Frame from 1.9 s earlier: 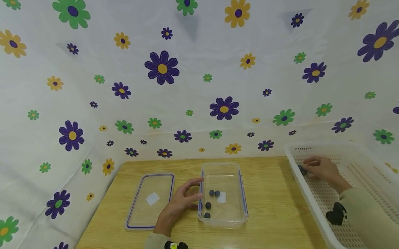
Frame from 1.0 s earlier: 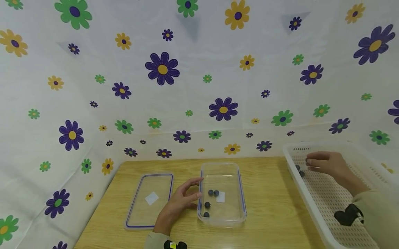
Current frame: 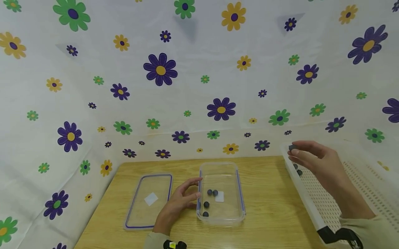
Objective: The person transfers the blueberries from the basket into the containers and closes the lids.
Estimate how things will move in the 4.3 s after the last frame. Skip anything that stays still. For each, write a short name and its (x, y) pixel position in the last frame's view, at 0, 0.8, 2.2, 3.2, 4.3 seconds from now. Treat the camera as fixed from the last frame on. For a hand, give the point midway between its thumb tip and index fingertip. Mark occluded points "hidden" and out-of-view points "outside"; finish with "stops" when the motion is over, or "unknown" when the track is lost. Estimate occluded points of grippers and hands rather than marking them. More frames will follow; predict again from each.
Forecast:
blueberry: (292, 148) (262, 158) (229, 181) (211, 210) (211, 210)
right hand: (291, 148) (261, 159) (230, 180) (230, 178) (287, 144)

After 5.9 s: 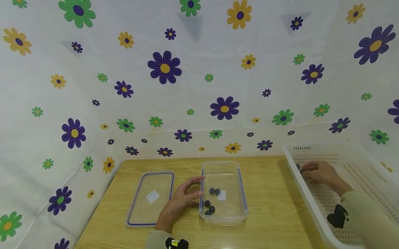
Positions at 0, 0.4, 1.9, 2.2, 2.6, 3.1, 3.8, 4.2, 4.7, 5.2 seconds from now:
blueberry: (303, 173) (307, 163) (282, 155) (271, 157) (255, 161) (240, 170) (232, 179) (223, 197) stops
right hand: (301, 170) (305, 161) (280, 155) (270, 158) (256, 162) (242, 170) (233, 178) (233, 178) (235, 174) (264, 154)

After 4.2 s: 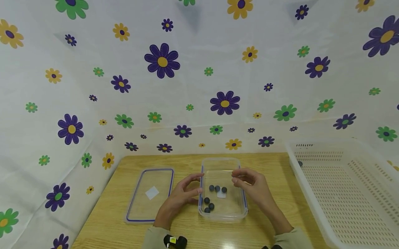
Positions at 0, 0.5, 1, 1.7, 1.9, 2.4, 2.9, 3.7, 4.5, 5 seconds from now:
blueberry: (300, 164) (300, 164) (300, 164) (300, 164) (300, 164) (300, 164) (301, 164) (311, 153) (297, 146) (290, 147)
right hand: (233, 175) (235, 172) (265, 151) (301, 144) (303, 147) (300, 160) (299, 164) (307, 152) (297, 146) (289, 147)

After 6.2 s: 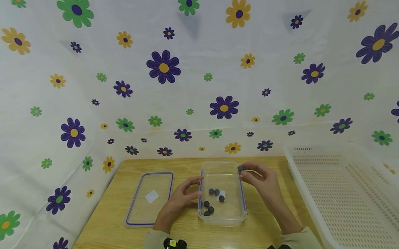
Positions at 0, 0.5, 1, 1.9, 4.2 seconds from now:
blueberry: (241, 169) (232, 177) (231, 177) (208, 176) (208, 176)
right hand: (242, 169) (234, 176) (233, 176) (239, 168) unknown

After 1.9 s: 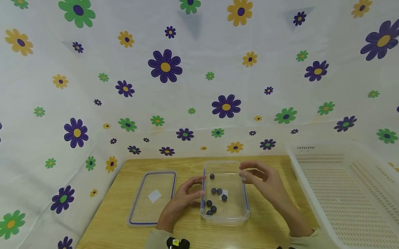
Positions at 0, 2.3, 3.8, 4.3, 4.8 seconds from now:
blueberry: hidden hidden (295, 154) (283, 157) (262, 161)

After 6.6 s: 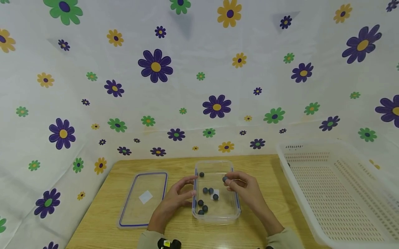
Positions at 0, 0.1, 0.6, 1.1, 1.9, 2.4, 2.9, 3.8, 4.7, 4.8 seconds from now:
blueberry: (225, 179) (225, 179) (216, 203) stops
blueberry: (289, 165) (289, 165) (289, 165) (289, 165) (289, 165) hidden hidden (280, 147) (237, 165) (234, 168)
right hand: (226, 177) (226, 177) (226, 177) (246, 159) (284, 148) (284, 160) unknown

